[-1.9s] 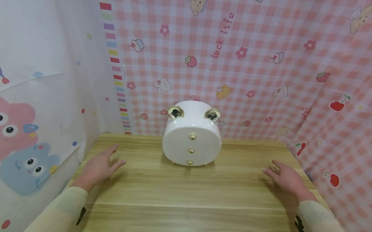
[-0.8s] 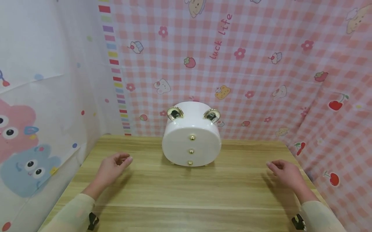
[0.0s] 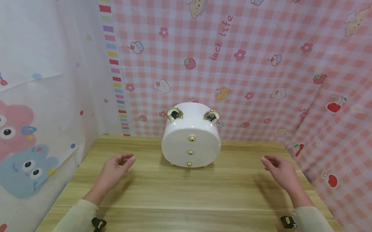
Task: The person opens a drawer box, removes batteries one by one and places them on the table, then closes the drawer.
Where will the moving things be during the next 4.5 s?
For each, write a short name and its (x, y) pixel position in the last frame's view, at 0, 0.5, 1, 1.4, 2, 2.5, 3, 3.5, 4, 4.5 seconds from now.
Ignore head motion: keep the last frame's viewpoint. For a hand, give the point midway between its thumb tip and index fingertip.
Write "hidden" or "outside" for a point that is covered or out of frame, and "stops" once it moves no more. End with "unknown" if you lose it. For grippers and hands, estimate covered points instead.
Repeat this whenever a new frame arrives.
left hand: (136, 154) (140, 153) (148, 154) (154, 151) (155, 140) (160, 129) (166, 121) (169, 119) (170, 116) (174, 115)
right hand: (258, 155) (255, 153) (249, 152) (240, 153) (227, 153) (218, 153) (209, 154) (204, 152) (201, 148) (195, 145)

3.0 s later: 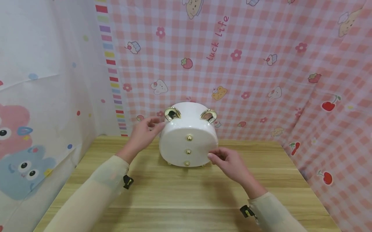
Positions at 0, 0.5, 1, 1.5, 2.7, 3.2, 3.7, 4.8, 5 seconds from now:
left hand: (163, 121) (166, 119) (168, 116) (172, 115) stops
right hand: (206, 153) (201, 151) (199, 148) (192, 145) (188, 139) (189, 138) (189, 139) (190, 142) (190, 143)

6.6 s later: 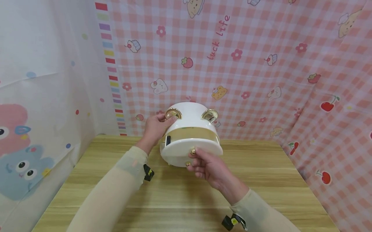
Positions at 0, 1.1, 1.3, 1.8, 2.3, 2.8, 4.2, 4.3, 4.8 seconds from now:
white drawer with gold knob: (192, 142) (192, 149) (192, 149) (192, 151) stops
right hand: (191, 151) (192, 158) (192, 159) (192, 161) (192, 162) (191, 163) (189, 150) (189, 152) (191, 154)

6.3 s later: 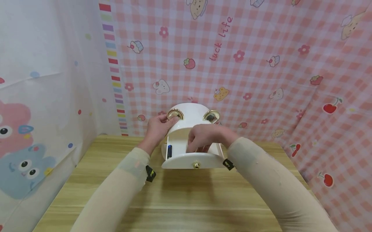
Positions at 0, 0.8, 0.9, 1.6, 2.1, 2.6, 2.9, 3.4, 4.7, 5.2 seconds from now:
green and yellow battery: hidden (191, 146) (192, 146) (191, 144) (204, 128) (231, 126) (238, 135) (237, 151) (235, 168) (233, 170)
right hand: (189, 151) (189, 149) (190, 149) (188, 146) (200, 130) (227, 124) (231, 133) (230, 149) (228, 167) (229, 169)

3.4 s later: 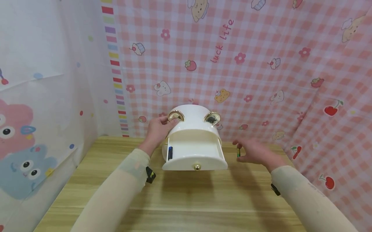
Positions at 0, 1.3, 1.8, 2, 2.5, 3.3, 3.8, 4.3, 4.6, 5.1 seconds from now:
green and yellow battery: (238, 153) (235, 170) (234, 172) stops
right hand: (231, 151) (229, 169) (230, 171) (230, 172) (229, 174) (229, 173) (231, 164) (233, 157) (234, 152) (229, 144)

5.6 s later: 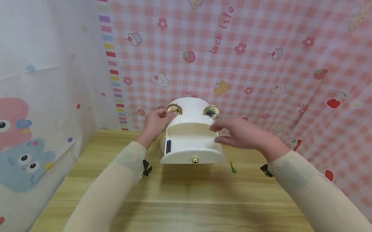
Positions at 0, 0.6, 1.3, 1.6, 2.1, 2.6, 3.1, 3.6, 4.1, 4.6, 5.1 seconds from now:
blue and black battery: (169, 146) (169, 146) (169, 146) (169, 145) (172, 143) (175, 143) (176, 144) (175, 141) (182, 135) (218, 128) (242, 139)
right hand: (211, 135) (183, 140) (170, 147) (169, 147) (172, 144) (174, 148) (175, 146) (173, 145) (180, 138) (213, 128) (234, 137)

